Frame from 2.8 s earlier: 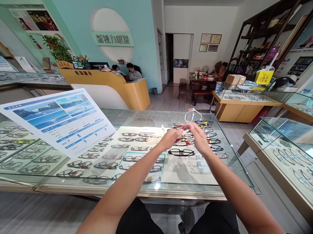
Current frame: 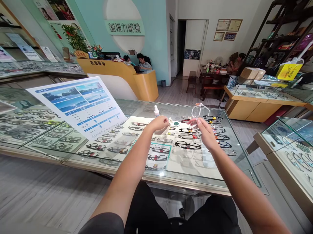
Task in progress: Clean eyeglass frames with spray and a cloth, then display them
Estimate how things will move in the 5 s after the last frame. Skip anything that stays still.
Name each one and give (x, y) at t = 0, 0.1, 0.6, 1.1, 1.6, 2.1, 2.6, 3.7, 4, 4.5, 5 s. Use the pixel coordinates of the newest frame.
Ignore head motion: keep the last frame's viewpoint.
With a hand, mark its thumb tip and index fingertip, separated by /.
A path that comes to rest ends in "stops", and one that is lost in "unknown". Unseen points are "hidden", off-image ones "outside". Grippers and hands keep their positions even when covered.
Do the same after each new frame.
clear-framed eyeglasses: (197, 115) (198, 115) (197, 114) (196, 115) (207, 110) (211, 110) (210, 111) (202, 113) (201, 113) (201, 113) (198, 114)
beige cleaning cloth: (164, 129) (165, 127) (173, 117) (182, 124) (190, 129) (188, 123) (186, 116) (185, 116) (189, 119) stops
left hand: (170, 125)/(166, 124) (170, 120)/(166, 121) (171, 106)/(171, 110) (182, 111)/(184, 115) (186, 123)/(186, 126) (184, 121)/(187, 119) (184, 118)/(185, 115) (182, 110)/(181, 113) (186, 113)/(184, 117) stops
right hand: (197, 119)/(189, 124) (198, 119)/(190, 124) (197, 120)/(189, 124) (199, 121)/(190, 123) (208, 116)/(199, 117) (212, 113)/(202, 115) (209, 114)/(200, 116) (201, 119)/(192, 120) (201, 118)/(193, 121) (201, 119)/(191, 121) (199, 121)/(190, 123)

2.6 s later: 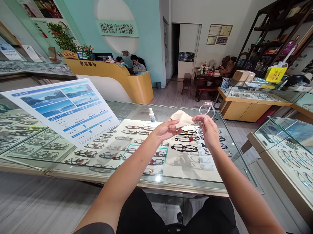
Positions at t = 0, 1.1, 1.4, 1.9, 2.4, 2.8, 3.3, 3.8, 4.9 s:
clear-framed eyeglasses: (205, 113) (198, 115) (197, 116) (197, 116) (194, 116) (193, 117) (188, 119) stops
left hand: (180, 121)/(181, 117) (178, 113)/(177, 116) (182, 116)/(180, 120) (181, 116)/(180, 120) (181, 116)/(180, 120) (181, 115)/(179, 119) (182, 118)/(180, 122) (186, 121)/(184, 111) (187, 119)/(187, 124)
right hand: (205, 116)/(196, 119) (197, 122)/(188, 123) (198, 121)/(189, 124) (197, 122)/(188, 124) (195, 124)/(186, 126) (193, 124)/(185, 127) (189, 126)/(182, 132) stops

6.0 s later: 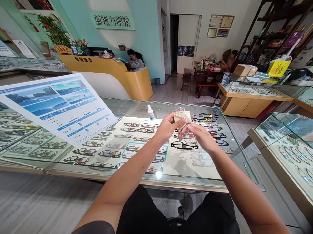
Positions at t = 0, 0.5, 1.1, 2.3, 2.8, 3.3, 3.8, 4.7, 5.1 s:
left hand: (188, 120)/(185, 122) (189, 123)/(184, 121) (181, 113)/(183, 123) (186, 125)/(184, 121) (188, 126)/(185, 122) (190, 125)/(187, 121) (189, 124)/(183, 123) (181, 118)/(184, 123) (185, 124)/(185, 122)

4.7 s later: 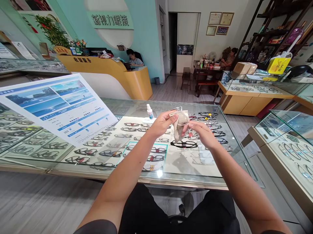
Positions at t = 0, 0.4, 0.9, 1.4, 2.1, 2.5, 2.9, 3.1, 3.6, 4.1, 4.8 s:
clear-framed eyeglasses: (181, 118) (181, 118) (181, 118) (181, 118) (180, 118) (181, 119) (181, 119) (181, 118) (182, 118) (199, 109) (191, 112)
beige cleaning cloth: (180, 124) (179, 122) (179, 121) (181, 123) (179, 122) (180, 124) (180, 123) (180, 122) (183, 122) (185, 124) (189, 132)
left hand: (179, 116)/(182, 121) (183, 122)/(183, 120) (187, 125)/(182, 121) (179, 112)/(178, 122) (186, 125)/(182, 121) (180, 113)/(178, 122) (182, 123)/(183, 119) (187, 125)/(183, 120) (180, 112)/(184, 120) (182, 113)/(186, 118) (190, 122)/(190, 131)
right hand: (188, 123)/(183, 134) (189, 123)/(184, 133) (186, 124)/(182, 136) (185, 125)/(181, 136) (186, 124)/(182, 135) (185, 126)/(182, 137) (188, 124)/(184, 134) (187, 124)/(183, 135) (186, 124)/(182, 134) (202, 114)/(193, 118) (194, 117)/(185, 120)

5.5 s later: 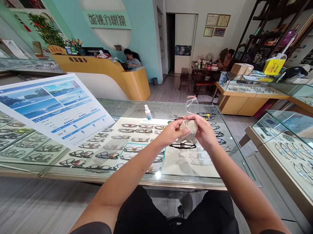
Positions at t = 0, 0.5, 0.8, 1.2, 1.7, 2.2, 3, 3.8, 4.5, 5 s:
beige cleaning cloth: (188, 131) (187, 131) (184, 133) (183, 136) (185, 134) (186, 132) (184, 136) (185, 133) (186, 133) (182, 134)
left hand: (193, 131)/(191, 128) (192, 126)/(191, 128) (189, 123)/(189, 128) (190, 122)/(191, 126) (192, 129)/(192, 120) (193, 130)/(192, 119) (185, 119)/(190, 125) (192, 129)/(192, 120) (188, 125)/(193, 125) (194, 127)/(190, 124)
right hand: (195, 116)/(187, 119) (193, 117)/(186, 119) (192, 117)/(183, 121) (189, 120)/(181, 122) (191, 118)/(183, 121) (192, 118)/(183, 120) (190, 121)/(181, 121) (190, 120)/(182, 121) (192, 118)/(185, 118) (189, 120)/(180, 120)

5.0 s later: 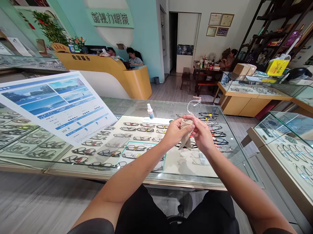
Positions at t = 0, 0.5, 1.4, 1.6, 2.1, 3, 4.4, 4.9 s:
clear-framed eyeglasses: (194, 112) (197, 112) (202, 109) (204, 109) (217, 104) (184, 116) (193, 105) (221, 60)
beige cleaning cloth: (186, 133) (188, 134) (186, 132) (188, 134) (167, 123) (148, 126) (148, 126) hidden
left hand: (198, 127)/(193, 124) (192, 120)/(196, 125) (186, 116)/(193, 118) (192, 121)/(199, 120) (170, 109)/(173, 115) (189, 126)/(183, 106) (190, 109)/(173, 97) (213, 68)/(192, 55)
right hand: (193, 119)/(184, 119) (195, 118)/(187, 119) (191, 122)/(186, 114) (192, 122)/(187, 114) (208, 112)/(202, 113) (192, 122)/(190, 131) (201, 112)/(214, 99) (234, 71)/(256, 46)

